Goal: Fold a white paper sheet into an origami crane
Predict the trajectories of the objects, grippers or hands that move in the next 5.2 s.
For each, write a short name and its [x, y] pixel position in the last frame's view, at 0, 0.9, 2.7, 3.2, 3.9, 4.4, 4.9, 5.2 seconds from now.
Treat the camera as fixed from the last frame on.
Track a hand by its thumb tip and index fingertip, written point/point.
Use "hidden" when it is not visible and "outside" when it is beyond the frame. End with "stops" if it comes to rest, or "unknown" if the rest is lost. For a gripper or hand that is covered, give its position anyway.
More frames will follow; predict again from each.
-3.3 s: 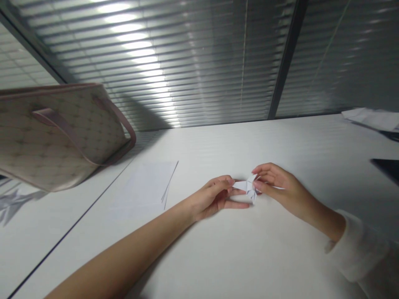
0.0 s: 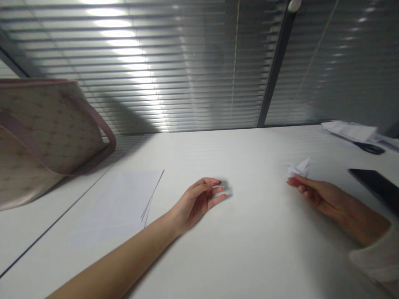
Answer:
white square paper sheet: [122, 203] [122, 203] [141, 210] [200, 206] [235, 230] [234, 219] [232, 222] [230, 221]
left hand: [215, 186]/[216, 184] [244, 291]/[264, 291] [105, 228]/[141, 193] [209, 268]/[227, 227] [219, 274]/[231, 221] [216, 238]/[217, 194] [219, 242]/[219, 202] [221, 244]/[220, 198]
right hand: [291, 178]/[292, 180] [253, 248]/[270, 263] [241, 248]/[254, 256] [254, 222]/[243, 197] [250, 237]/[237, 203] [249, 228]/[238, 191] [248, 243]/[232, 199] [247, 243]/[231, 197]

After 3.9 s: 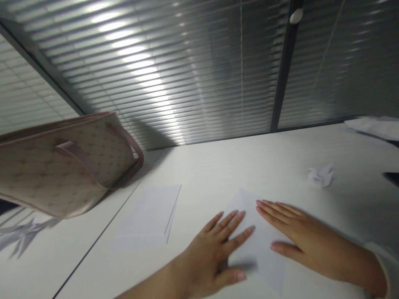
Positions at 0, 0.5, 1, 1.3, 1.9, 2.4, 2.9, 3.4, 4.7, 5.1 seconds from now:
white square paper sheet: [257, 238] [254, 225] [253, 228] [251, 227] [255, 213] [254, 222] [253, 229] [259, 236] [259, 239] [265, 235]
left hand: [245, 281]/[252, 230] [239, 245]/[236, 202] [243, 250]/[239, 210] [245, 252]/[240, 206] [235, 236]/[240, 220] [241, 252]/[251, 220] [243, 283]/[257, 237] [245, 268]/[256, 235] [248, 268]/[255, 231] [273, 291]/[262, 237]
right hand: [273, 246]/[256, 211] [272, 237]/[256, 199] [272, 252]/[251, 207] [271, 252]/[250, 205] [270, 221]/[261, 196] [270, 208]/[262, 199] [255, 217]/[241, 205] [258, 218]/[254, 213] [257, 216]/[258, 218] [257, 212]/[255, 217]

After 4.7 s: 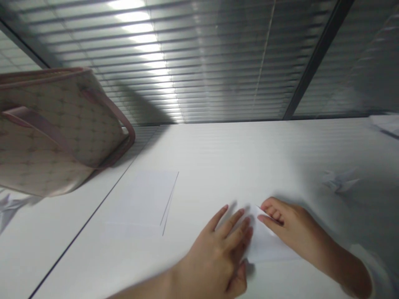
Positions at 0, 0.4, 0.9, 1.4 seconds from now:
white square paper sheet: [263, 243] [270, 239] stops
left hand: [250, 272]/[259, 233] [272, 293]/[264, 237] [278, 286]/[265, 234] [278, 284]/[261, 232]

